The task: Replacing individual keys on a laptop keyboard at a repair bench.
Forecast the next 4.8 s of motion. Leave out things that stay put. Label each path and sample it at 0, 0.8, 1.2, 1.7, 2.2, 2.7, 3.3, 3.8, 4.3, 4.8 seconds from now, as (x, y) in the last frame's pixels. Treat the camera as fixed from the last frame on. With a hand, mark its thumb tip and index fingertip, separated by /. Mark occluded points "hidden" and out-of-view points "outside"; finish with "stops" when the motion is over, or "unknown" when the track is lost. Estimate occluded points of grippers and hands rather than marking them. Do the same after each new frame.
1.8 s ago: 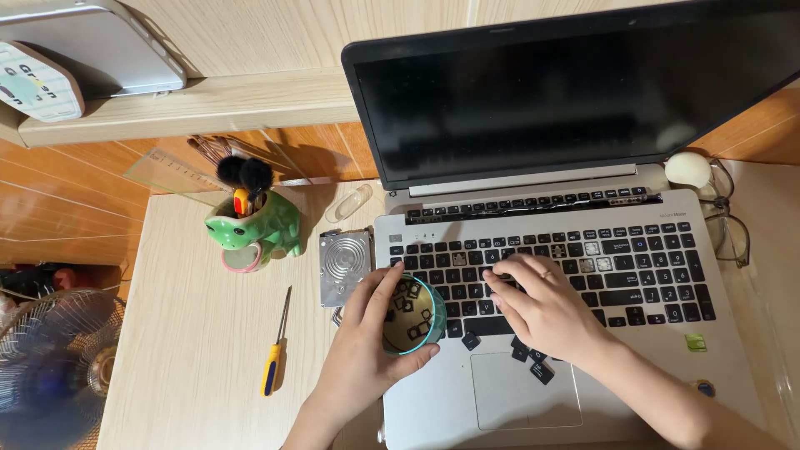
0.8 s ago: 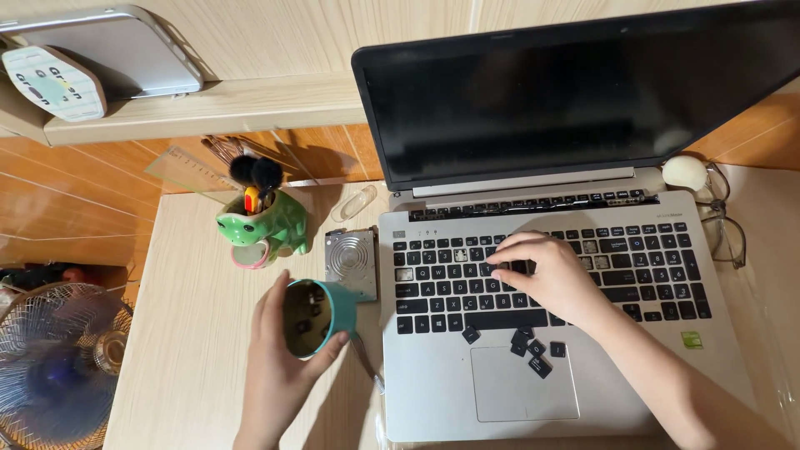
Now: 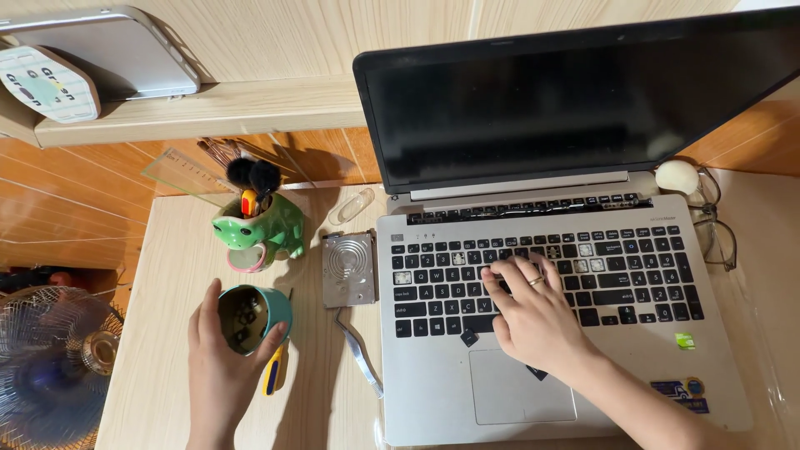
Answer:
teal round cup of key clips: (254, 320) (408, 257) (401, 254) stops
small black keycap: (485, 271) (505, 265) (492, 266) (491, 272) (489, 271) (491, 269) hidden hidden hidden (489, 266)
left hand: (281, 329)/(214, 283) (427, 286)/(405, 210) (457, 323)/(471, 284) (476, 313)/(476, 273) (476, 322)/(468, 270) (490, 314)/(465, 267) (475, 332)/(470, 284) (482, 316)/(474, 278) (450, 323)/(459, 290) (436, 339)/(451, 307)
right hand: (501, 312)/(491, 276) (525, 282)/(506, 262) (504, 288)/(496, 273) (504, 305)/(500, 274) (504, 302)/(496, 276) (513, 297)/(502, 282) (501, 319)/(496, 281) (500, 320)/(496, 282) (503, 303)/(495, 288) (516, 283)/(494, 269)

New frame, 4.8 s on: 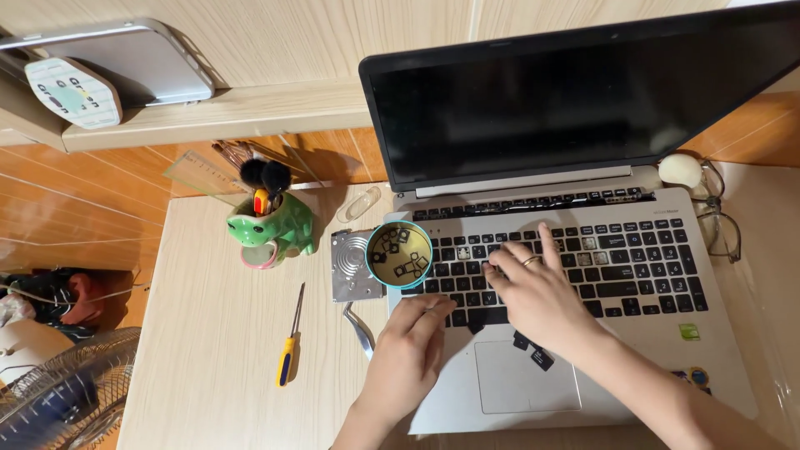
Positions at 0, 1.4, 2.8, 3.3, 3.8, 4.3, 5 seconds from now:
left hand: (435, 336)/(449, 305) (444, 330)/(452, 313) (455, 349)/(494, 303) (433, 366)/(462, 323) (458, 324)/(472, 301) (471, 303)/(484, 270) (479, 304)/(474, 282)
right hand: (513, 284)/(492, 271) (492, 263)/(492, 257) (496, 277)/(492, 269) (514, 303)/(509, 281) (511, 285)/(486, 267) (502, 272)/(501, 265) (519, 308)/(506, 284)

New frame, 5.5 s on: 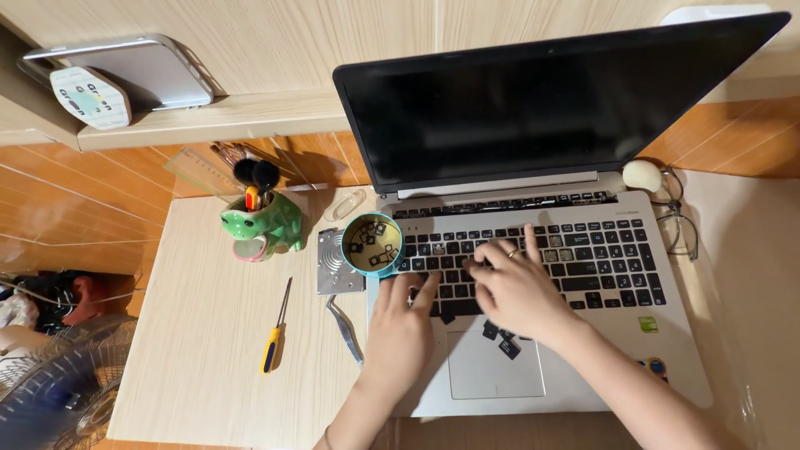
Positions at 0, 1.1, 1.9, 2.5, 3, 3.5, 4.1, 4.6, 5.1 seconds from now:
small black keycap: (466, 262) (458, 255) hidden hidden hidden (407, 298) (405, 303) (409, 302) hidden
left hand: (421, 319)/(435, 273) (402, 328)/(417, 300) (398, 335)/(413, 310) (433, 308)/(446, 280) (445, 282)/(442, 265) (403, 294)/(408, 290) (403, 307)/(405, 301) (406, 307)/(409, 300) (456, 254)/(455, 248)
right hand: (482, 286)/(472, 272) (468, 264)/(463, 256) (462, 251)/(465, 248) (463, 258)/(462, 251) (477, 257)/(476, 252) (479, 257)/(471, 250) (462, 256)/(467, 251) (468, 255)/(472, 250) (484, 253)/(483, 247)

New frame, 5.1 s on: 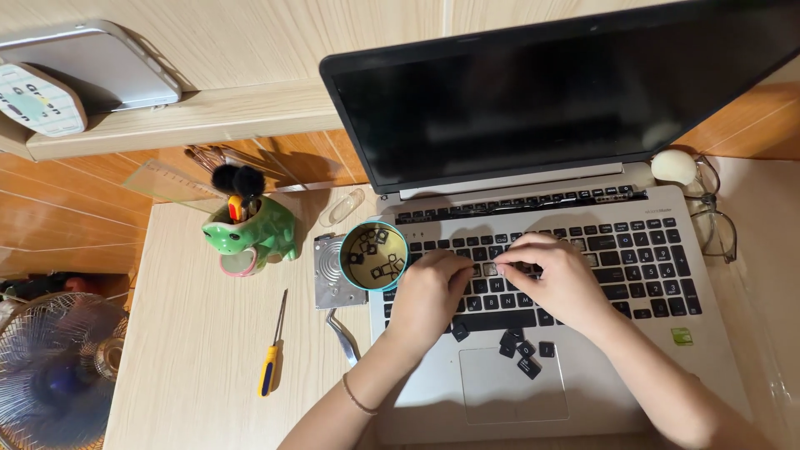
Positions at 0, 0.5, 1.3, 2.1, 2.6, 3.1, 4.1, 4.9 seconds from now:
left hand: (469, 273)/(468, 266) (460, 292)/(468, 268) (467, 320)/(474, 274) (462, 309)/(457, 290) (452, 336)/(447, 286) (439, 294)/(445, 272) (455, 280)/(457, 262) (449, 285)/(464, 266)
right hand: (499, 268)/(497, 261) (503, 271)/(502, 262) (500, 290)/(486, 275) (502, 301)/(492, 285) (496, 297)/(481, 275) (499, 270)/(485, 261) (482, 263)/(484, 259) (490, 279)/(491, 278)

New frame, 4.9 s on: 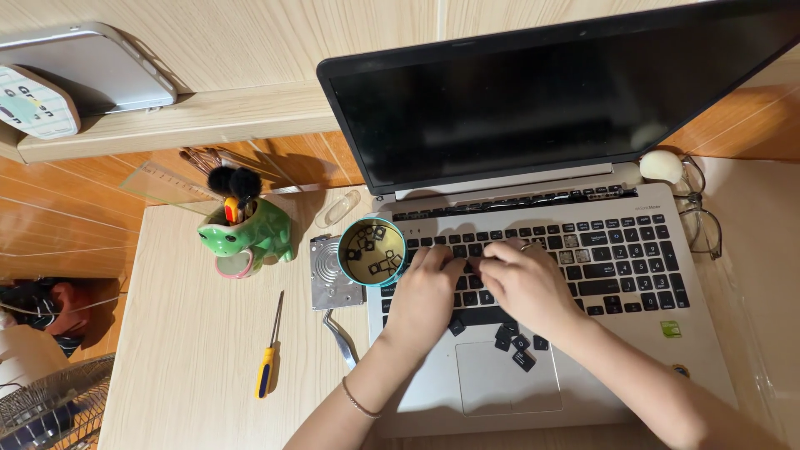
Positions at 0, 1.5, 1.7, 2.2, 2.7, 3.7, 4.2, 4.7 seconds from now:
left hand: (445, 282)/(459, 263) (458, 289)/(462, 262) (469, 293)/(467, 283) (462, 299)/(458, 285) (448, 309)/(454, 268) (450, 272)/(447, 255) (457, 303)/(447, 274) (466, 307)/(449, 259)
right hand: (485, 275)/(486, 275) (491, 285)/(490, 277) (493, 305)/(496, 294) (495, 305)/(499, 294) (494, 285)/(481, 272) (477, 298)/(485, 279) (495, 299)/(492, 288) (486, 277)/(470, 266)

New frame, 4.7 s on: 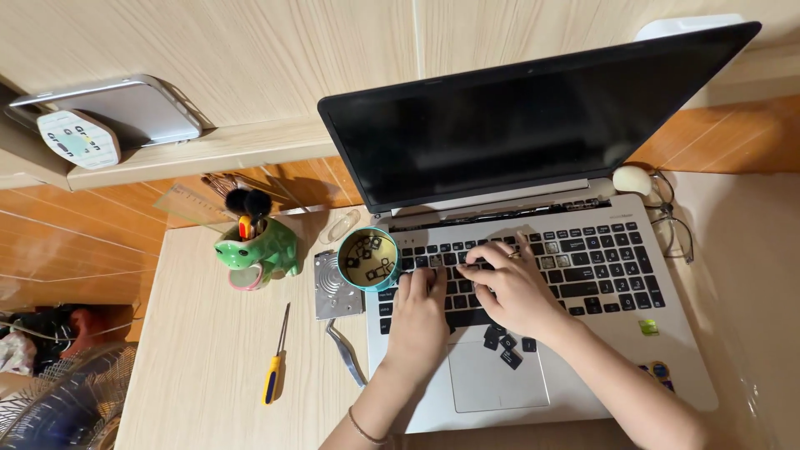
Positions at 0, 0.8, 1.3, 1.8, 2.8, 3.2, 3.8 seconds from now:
left hand: (458, 316)/(441, 270) (364, 342)/(369, 315) (414, 338)/(421, 316) (437, 292)/(439, 280) (438, 301)/(455, 279) (441, 303)/(457, 274) (425, 322)/(434, 285)
right hand: (477, 287)/(462, 276) (530, 350)/(522, 320) (483, 307)/(478, 287) (464, 278)/(467, 271) (463, 270)/(466, 264) (464, 269)/(466, 263) (464, 279)/(462, 271)

